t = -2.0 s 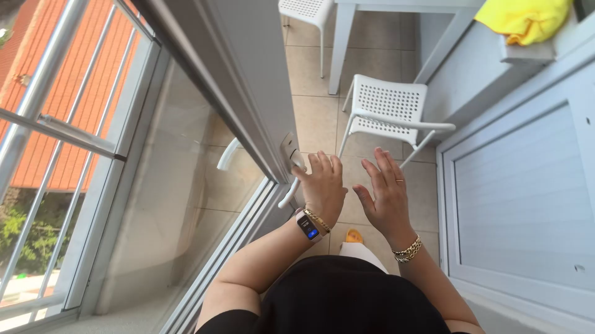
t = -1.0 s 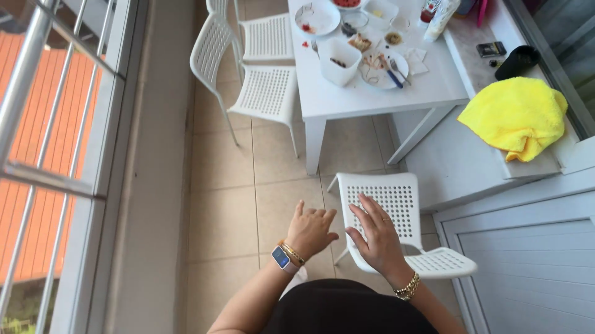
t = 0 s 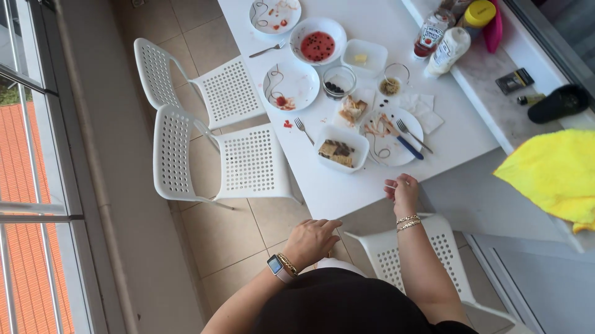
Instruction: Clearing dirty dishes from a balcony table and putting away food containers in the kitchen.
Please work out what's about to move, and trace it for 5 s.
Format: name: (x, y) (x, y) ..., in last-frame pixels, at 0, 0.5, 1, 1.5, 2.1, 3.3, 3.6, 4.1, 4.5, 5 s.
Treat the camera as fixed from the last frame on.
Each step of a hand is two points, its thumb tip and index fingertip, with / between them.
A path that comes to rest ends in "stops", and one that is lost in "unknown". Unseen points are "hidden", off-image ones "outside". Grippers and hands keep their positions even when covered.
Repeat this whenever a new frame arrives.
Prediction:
white swirl-pattern plate with sauce streaks: (392, 136) (395, 137) (384, 104) (296, 84) (292, 88) (297, 94) (293, 90) (294, 83) (295, 94) (290, 88)
white swirl-pattern plate with a ketchup blob: (291, 85) (291, 85) (291, 85) (291, 85) hidden hidden hidden (292, 97) (293, 104) hidden
white swirl-pattern plate with ketchup spots: (275, 13) (275, 13) (275, 13) (275, 13) (275, 13) (275, 17) (255, 19) (260, 79) (273, 92) (284, 86)
blue-handled knife: (403, 140) (405, 141) (398, 109) (307, 87) (305, 90) (307, 96) (304, 92) (305, 88) (307, 97) (300, 91)
metal fork: (414, 135) (417, 138) (413, 104) (317, 80) (311, 83) (314, 88) (310, 83) (312, 80) (314, 90) (306, 82)
left hand: (337, 238)/(338, 223) (319, 181)/(321, 171) (294, 107)/(300, 100) (264, 84)/(261, 89) (269, 96)/(263, 102) (258, 40)/(258, 41) (237, 44)/(237, 43) (243, 97)/(244, 97) (263, 109)/(263, 109) (260, 99)/(263, 100)
right hand: (398, 176)/(400, 173) (400, 168)/(403, 166) (392, 144)/(399, 142) (310, 116)/(314, 114) (308, 114)/(313, 115) (317, 115)/(317, 116) (314, 110)/(315, 111) (314, 109)/(314, 109) (314, 118)/(315, 118) (309, 111)/(310, 110)

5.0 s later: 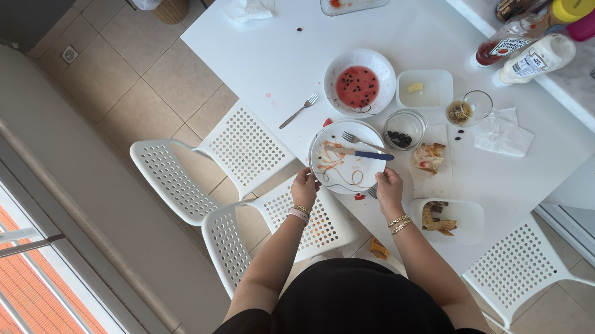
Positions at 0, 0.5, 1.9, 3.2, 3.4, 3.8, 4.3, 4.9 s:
metal fork: (365, 143) (359, 139) stops
metal fork: (373, 193) (373, 193) (379, 155) (344, 146) stops
metal fork: (298, 110) (298, 110) (308, 131) (328, 150) stops
glass mug with tea dregs: (468, 109) (468, 109) (468, 109) (462, 109) (466, 108) (409, 117) (333, 168) (335, 168)
left hand: (312, 173)/(314, 170) (309, 173)/(313, 168) (314, 140)/(309, 143) (355, 172)/(353, 169) (362, 175)/(360, 170) (338, 170)/(337, 169) (296, 168)/(295, 166) (307, 152)/(309, 146)
right hand: (377, 172)/(375, 168) (375, 167)/(379, 165) (382, 166)/(390, 166) (479, 120)/(487, 113) (474, 122)/(480, 126) (419, 136)/(427, 138) (348, 179)/(354, 180) (374, 165)/(372, 158)

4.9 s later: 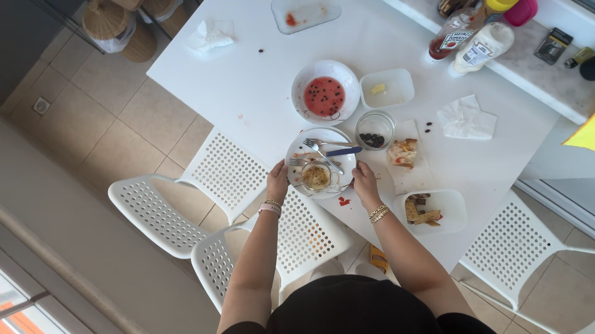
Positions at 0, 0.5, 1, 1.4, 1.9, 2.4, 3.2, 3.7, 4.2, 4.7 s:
white swirl-pattern plate with sauce streaks: (321, 162) (349, 183) (577, 327) outside outside outside outside outside outside outside
blue-handled knife: (330, 153) (365, 170) outside outside outside outside outside outside outside outside
metal fork: (330, 143) (364, 158) outside outside outside outside outside outside outside outside
metal fork: (324, 156) (350, 172) (566, 304) outside outside outside outside outside outside outside
metal fork: (306, 162) (326, 181) (525, 296) outside outside outside outside outside outside outside
glass mug with tea dregs: (316, 176) (344, 202) outside outside outside outside outside outside outside outside
left hand: (286, 165)/(288, 159) (300, 186)/(302, 175) (499, 292)/(495, 272) outside outside outside outside outside outside outside
right hand: (353, 168)/(350, 162) (389, 192)/(384, 182) outside outside outside outside outside outside outside outside

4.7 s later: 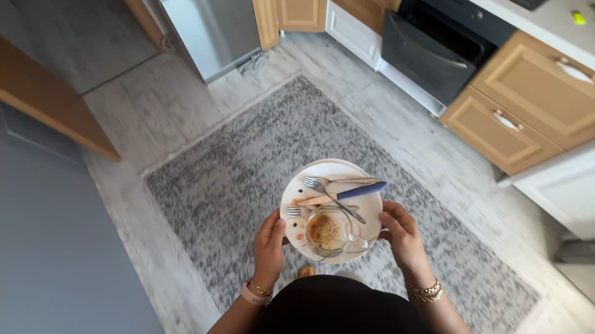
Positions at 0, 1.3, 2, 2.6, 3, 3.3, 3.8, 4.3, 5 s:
white swirl-pattern plate with sauce streaks: (331, 212) outside outside outside outside outside outside hidden hidden
blue-handled knife: (340, 195) outside outside outside outside outside outside hidden hidden
metal fork: (343, 181) outside outside outside outside outside hidden hidden hidden
metal fork: (334, 199) outside outside outside outside outside hidden hidden hidden
metal fork: (311, 212) outside outside outside outside outside hidden hidden hidden
glass mug with tea dregs: (328, 231) outside outside outside outside outside outside hidden hidden
left hand: (281, 221)/(285, 207) outside outside outside outside outside outside outside (455, 73)/(450, 83)
right hand: (384, 214)/(375, 205) outside outside outside outside outside outside outside (423, 83)/(429, 95)

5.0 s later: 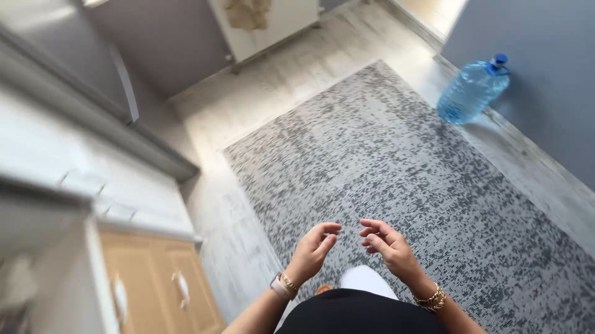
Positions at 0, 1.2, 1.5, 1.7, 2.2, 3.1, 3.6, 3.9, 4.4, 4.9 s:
left hand: (333, 236)/(339, 227) outside outside outside outside outside outside outside outside outside
right hand: (370, 238)/(361, 224) outside outside outside outside outside outside outside outside outside

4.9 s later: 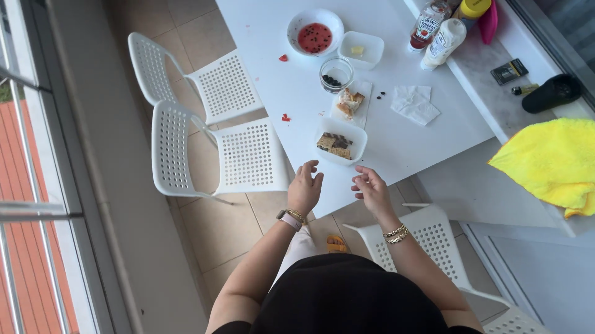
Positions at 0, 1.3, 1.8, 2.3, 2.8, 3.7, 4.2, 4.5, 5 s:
pink plastic lid: (489, 20) (489, 20) (483, 17) (493, 31) (425, 94) (412, 113) stops
white plastic container of biscuits: (339, 142) (395, 133) (401, 130) stops
left hand: (320, 175)/(315, 164) (402, 136)/(402, 134) (406, 129)/(406, 127) (406, 82)/(409, 86) (397, 98)/(394, 102) (396, 114)/(392, 92) (422, 136)/(427, 102) stops
right hand: (357, 181)/(354, 171) (475, 62)/(481, 53) (470, 46)/(481, 32) (497, 63)/(504, 51) (455, 101)/(459, 97) (438, 120)/(442, 119) (431, 123)/(426, 124) (434, 123)/(427, 125) (439, 101)/(437, 106)

